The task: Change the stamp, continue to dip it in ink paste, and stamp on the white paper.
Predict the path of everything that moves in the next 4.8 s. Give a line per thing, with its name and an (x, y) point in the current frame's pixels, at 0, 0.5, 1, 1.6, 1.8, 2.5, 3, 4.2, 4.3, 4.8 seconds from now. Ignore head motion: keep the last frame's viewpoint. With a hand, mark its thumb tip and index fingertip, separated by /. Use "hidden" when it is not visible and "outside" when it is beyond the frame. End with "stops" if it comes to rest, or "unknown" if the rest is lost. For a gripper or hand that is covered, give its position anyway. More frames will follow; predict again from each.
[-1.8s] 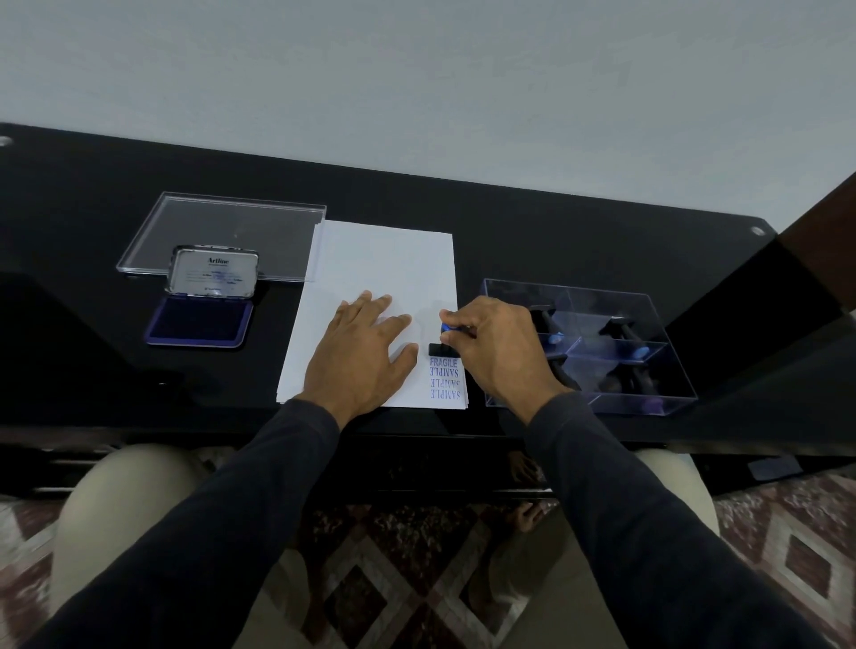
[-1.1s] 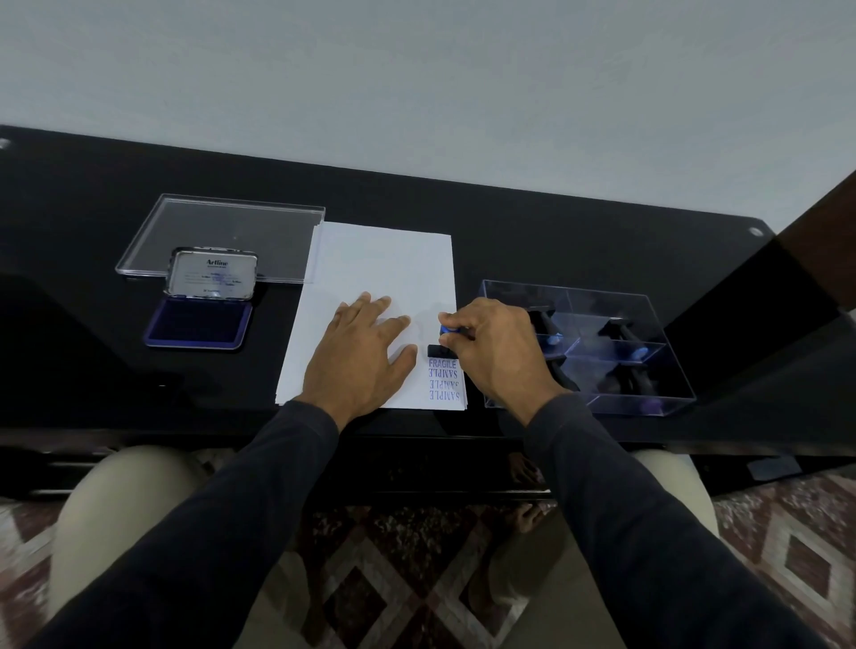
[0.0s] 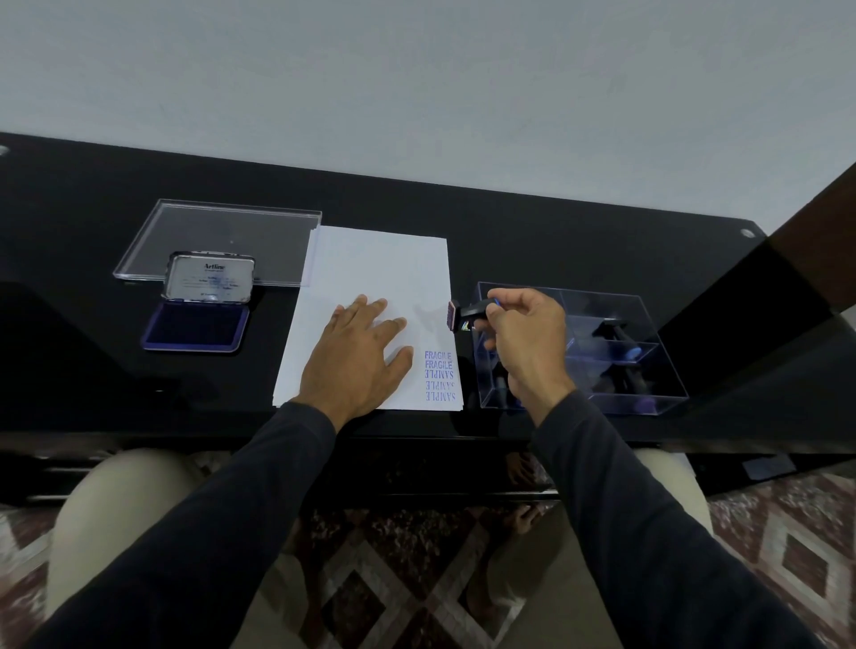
black rubber stamp with dark blue cap: (471, 313) (470, 312) (430, 297) (236, 298) (182, 298) (170, 309) stops
left hand: (410, 344)/(399, 315) (409, 345)/(400, 316) (375, 332)/(365, 300) (179, 353)/(155, 319) (135, 357)/(109, 322) (138, 354)/(118, 327) stops
right hand: (496, 306)/(491, 295) (496, 306)/(490, 294) (455, 291)/(453, 277) (262, 289)/(250, 270) (205, 289)/(188, 273) (176, 300)/(164, 287) (173, 295)/(165, 289) (171, 298)/(165, 281) stops

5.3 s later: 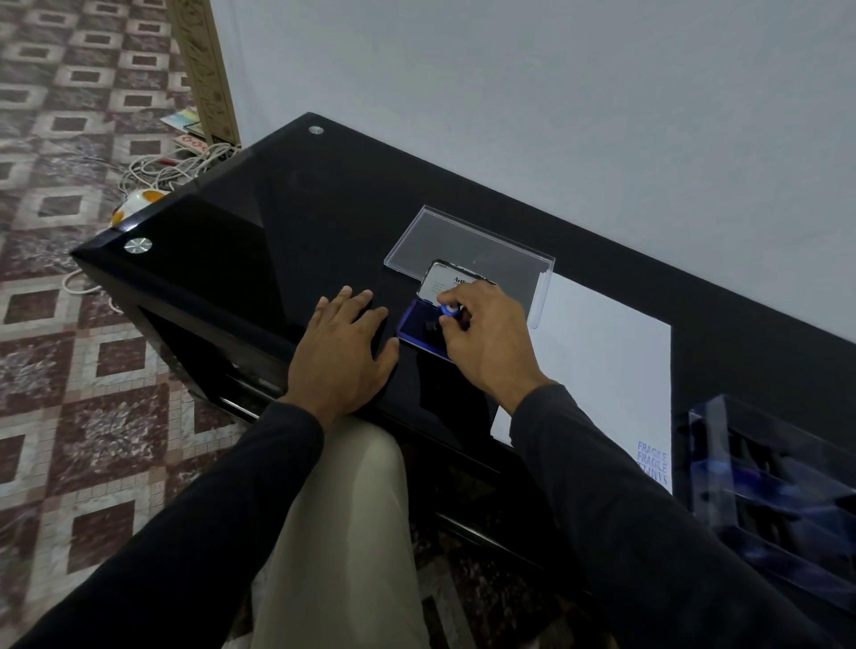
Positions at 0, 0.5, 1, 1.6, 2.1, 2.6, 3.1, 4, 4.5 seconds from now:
black rubber stamp with dark blue cap: (443, 317) (441, 315) (486, 328) (660, 396) (692, 429) (682, 435) (673, 435) stops
left hand: (394, 338)/(380, 306) (395, 339)/(380, 308) (437, 348)/(424, 308) (585, 390)/(575, 349) (632, 419)/(622, 378) (627, 423)/(615, 386) stops
right hand: (446, 315)/(442, 298) (446, 311)/(443, 291) (495, 330)/(493, 306) (673, 391)/(672, 368) (705, 424)/(707, 400) (693, 426)/(693, 405) (685, 425)/(684, 405) (686, 422)/(681, 423) (688, 422)/(680, 421)

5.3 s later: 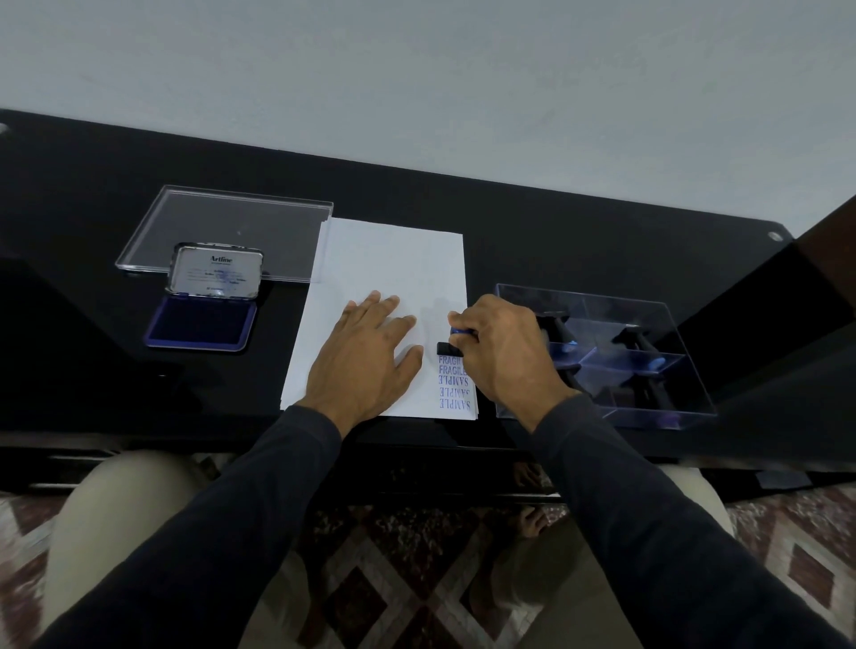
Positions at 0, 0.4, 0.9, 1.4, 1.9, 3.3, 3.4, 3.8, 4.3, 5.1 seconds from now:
black rubber stamp with dark blue cap: (452, 343) (452, 342) (452, 342) (452, 343) (489, 314) (585, 332) (608, 341) (647, 375) (622, 390) (625, 394)
left hand: (417, 344)/(408, 315) (418, 344)/(409, 313) (419, 344)/(408, 312) (418, 344)/(409, 313) (418, 342)/(409, 312) (517, 340)/(520, 307) (550, 348)/(551, 313) (607, 373)/(606, 341) (602, 372)/(601, 337) (611, 335)/(604, 301)
right hand: (462, 332)/(462, 335) (462, 330)/(459, 334) (466, 329)/(460, 330) (465, 331)/(457, 326) (512, 304)/(514, 293) (610, 331)/(621, 319) (636, 340)/(645, 330) (669, 377)/(675, 374) (654, 391)/(651, 383) (675, 342)/(666, 348)

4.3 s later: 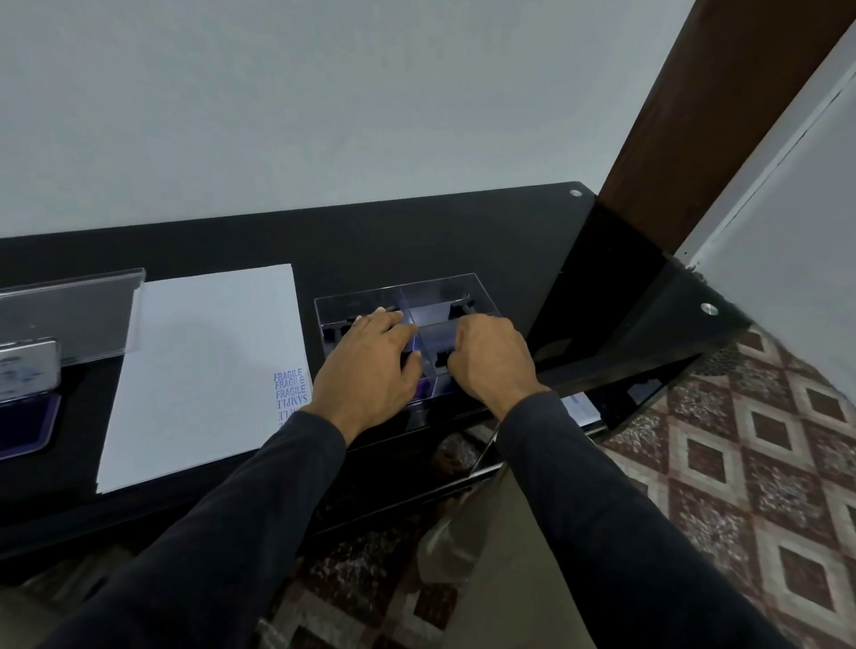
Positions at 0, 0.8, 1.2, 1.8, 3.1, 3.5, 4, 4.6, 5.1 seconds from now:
black rubber stamp with light blue cap: (463, 309) (459, 309) hidden hidden (412, 287) (270, 292) (86, 340) outside outside
left hand: (415, 349)/(413, 319) (420, 315)/(413, 287) (424, 313)/(414, 286) (426, 314)/(414, 286) (359, 294)/(348, 265) (214, 321)/(195, 290) (3, 405)/outside outside outside
right hand: (464, 351)/(461, 345) (477, 304)/(473, 311) (444, 298)/(464, 303) (454, 302)/(452, 293) (402, 281)/(402, 263) (254, 281)/(257, 271) (64, 346)/(59, 340) outside outside

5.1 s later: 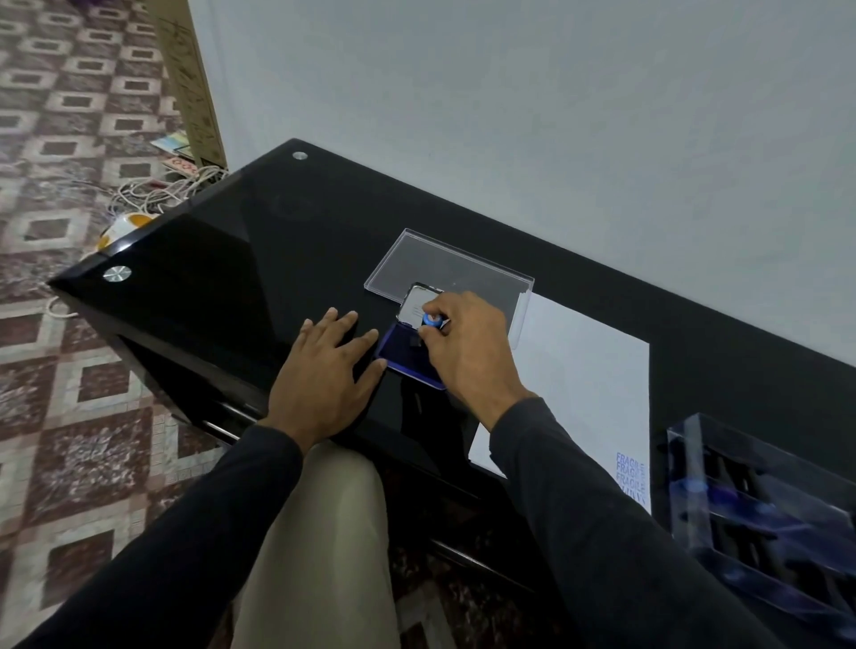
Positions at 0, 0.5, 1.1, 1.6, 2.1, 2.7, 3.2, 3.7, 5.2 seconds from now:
black rubber stamp with light blue cap: (427, 329) (423, 336) (422, 337) (423, 340) (423, 341) (423, 340) (423, 340) (444, 337) (653, 443)
left hand: (382, 361)/(372, 329) (381, 360)/(372, 329) (380, 360)/(373, 327) (381, 361)/(372, 328) (380, 362)/(372, 329) (379, 361)/(372, 328) (380, 361)/(371, 328) (395, 354)/(385, 319) (600, 434)/(593, 402)
right hand: (425, 321)/(427, 310) (419, 331)/(423, 322) (422, 329)/(423, 324) (422, 337)/(424, 333) (420, 339)/(424, 332) (420, 340)/(424, 334) (423, 337)/(426, 333) (442, 335)/(445, 319) (662, 434)/(664, 429)

